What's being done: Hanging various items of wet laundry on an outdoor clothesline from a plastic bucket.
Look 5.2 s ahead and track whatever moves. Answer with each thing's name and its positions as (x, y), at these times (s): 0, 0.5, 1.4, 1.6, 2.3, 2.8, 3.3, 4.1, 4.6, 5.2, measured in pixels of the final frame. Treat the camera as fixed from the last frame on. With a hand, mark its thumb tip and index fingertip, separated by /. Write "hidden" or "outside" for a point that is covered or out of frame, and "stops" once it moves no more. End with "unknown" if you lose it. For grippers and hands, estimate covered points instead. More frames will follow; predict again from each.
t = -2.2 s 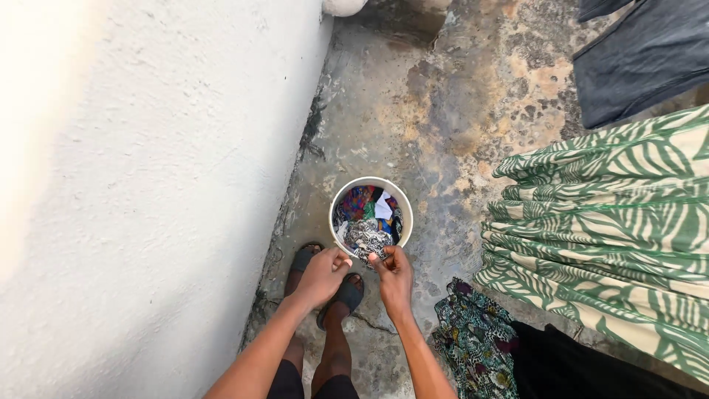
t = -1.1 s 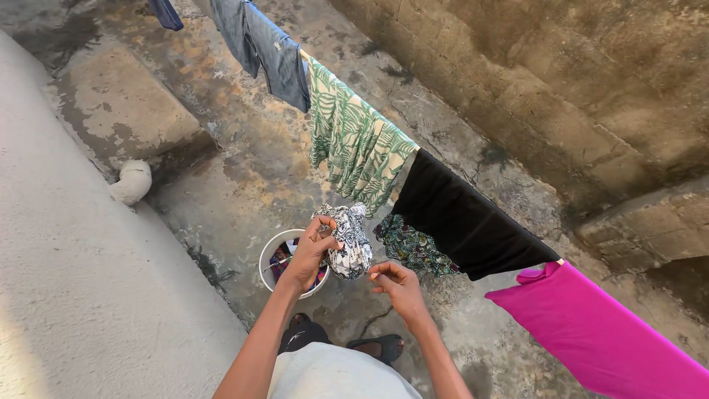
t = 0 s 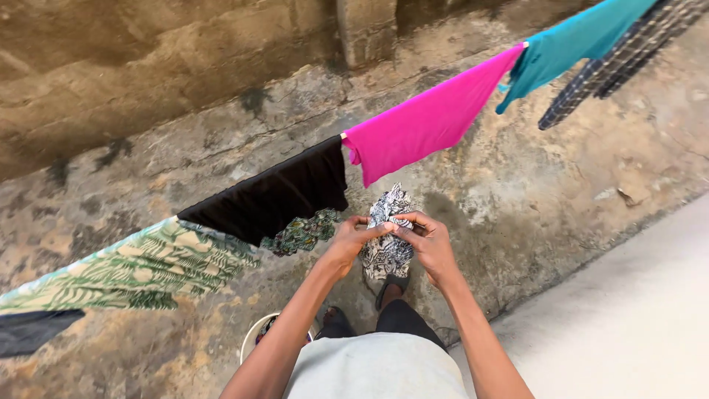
black-and-white patterned garment: (388, 235) (485, 221) (663, 166) (676, 144) outside outside outside outside outside outside
left hand: (381, 224)/(372, 224) (439, 194)/(427, 192) (677, 143)/(662, 129) (693, 128)/(682, 115) outside outside outside outside outside outside
right hand: (394, 227)/(393, 218) (559, 251)/(563, 242) (681, 224)/(658, 222) (702, 150)/(678, 152) outside outside outside outside outside outside

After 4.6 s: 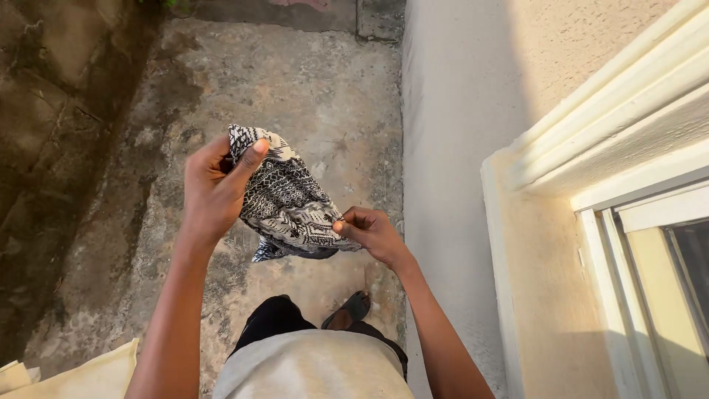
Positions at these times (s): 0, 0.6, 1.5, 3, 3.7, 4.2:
black-and-white patterned garment: (290, 203) (291, 168) (326, 103) (318, 90) (316, 120) (352, 98)
left hand: (266, 145)/(262, 157) (211, 101)/(213, 118) (326, 129)/(314, 127) (282, 5)/(273, 25) (244, 109)/(234, 121) (350, 71)/(329, 79)
right hand: (340, 221)/(344, 228) (355, 163)/(355, 170) (334, 50)/(327, 53) (343, 106)/(347, 102) (354, 39)/(360, 50) (306, 54)/(313, 59)

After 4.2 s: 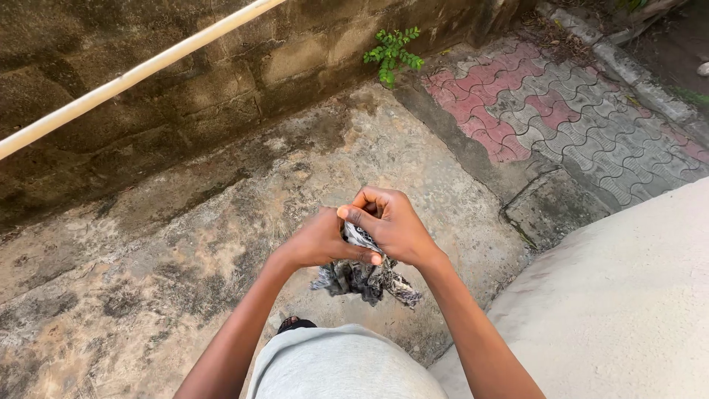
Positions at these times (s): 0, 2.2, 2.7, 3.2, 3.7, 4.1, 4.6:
black-and-white patterned garment: (363, 275) (186, 236) (205, 266) (167, 278) (168, 289) (156, 242) (174, 245)
left hand: (375, 261)/(362, 238) outside outside outside outside (211, 303)/(224, 309) (243, 292)/(257, 287)
right hand: (350, 210)/(355, 217) outside (318, 185)/(329, 180) (291, 98)/(292, 78) (249, 124)/(251, 98) (276, 236)/(280, 219) (261, 259)/(278, 260)

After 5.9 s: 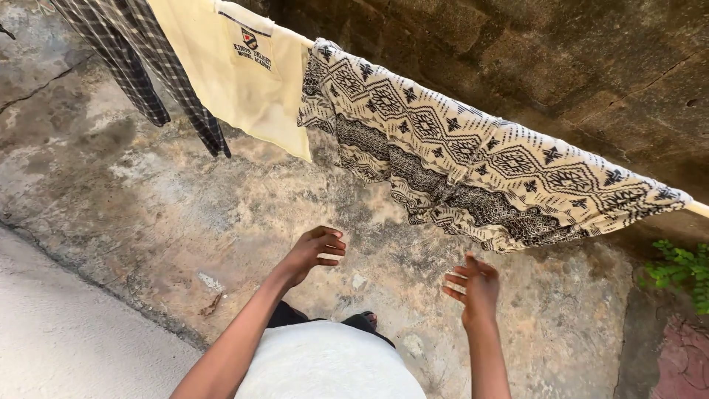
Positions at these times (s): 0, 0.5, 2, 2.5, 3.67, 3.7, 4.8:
black-and-white patterned garment: (460, 172) (490, 189) (436, 164) (440, 167) (454, 170) (454, 170) hidden
left hand: (338, 241)/(342, 240) (342, 240)/(344, 237) (400, 253)/(402, 239) (405, 240)/(404, 237) (304, 239)/(296, 227) (294, 239)/(286, 229) outside
right hand: (468, 256)/(467, 260) (427, 247)/(440, 253) (447, 251)/(450, 254) (452, 254)/(452, 256) (403, 271)/(409, 266) (395, 275)/(400, 271) (46, 81)/(23, 48)

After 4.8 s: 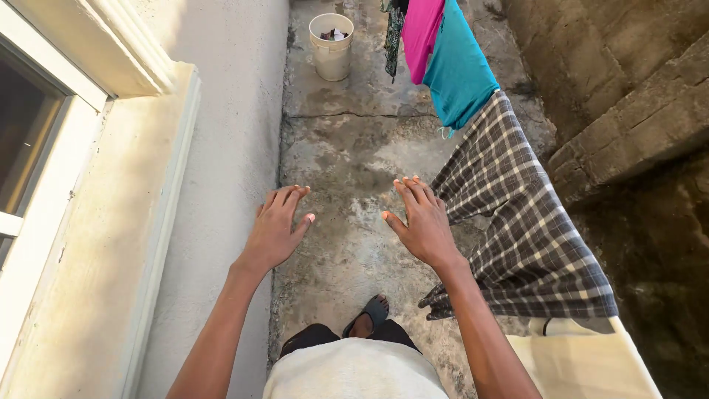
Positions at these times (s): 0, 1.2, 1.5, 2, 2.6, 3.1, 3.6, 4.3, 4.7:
blue, pink and white striped garment: hidden hidden hidden hidden hidden hidden hidden (325, 55) outside
left hand: (310, 219)/(304, 190) outside outside outside (325, 26)/(327, 26) (321, 53)/(321, 53) (318, 71)/(317, 72) (322, 58)/(323, 57) outside
right hand: (385, 216)/(398, 181) (338, 4)/outside outside outside (343, 16)/(345, 12) (332, 41)/(333, 38) (332, 40)/(334, 41) (335, 45)/(338, 47) (347, 3)/outside

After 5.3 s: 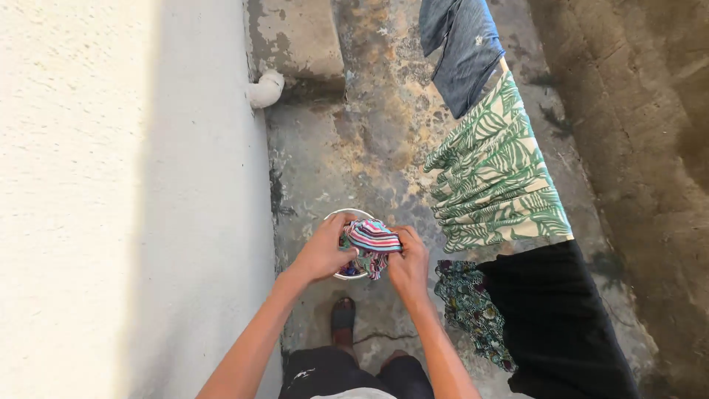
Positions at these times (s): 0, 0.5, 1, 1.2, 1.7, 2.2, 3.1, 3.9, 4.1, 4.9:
blue, pink and white striped garment: (371, 242) (403, 246) (475, 295) (556, 395) outside outside outside hidden hidden hidden
left hand: (355, 256)/(353, 224) (374, 257)/(368, 234) (426, 217)/(424, 230) (556, 309)/(541, 320) outside outside unknown
right hand: (391, 246)/(385, 232) (455, 233)/(445, 227) (590, 334)/(578, 322) outside outside outside unknown

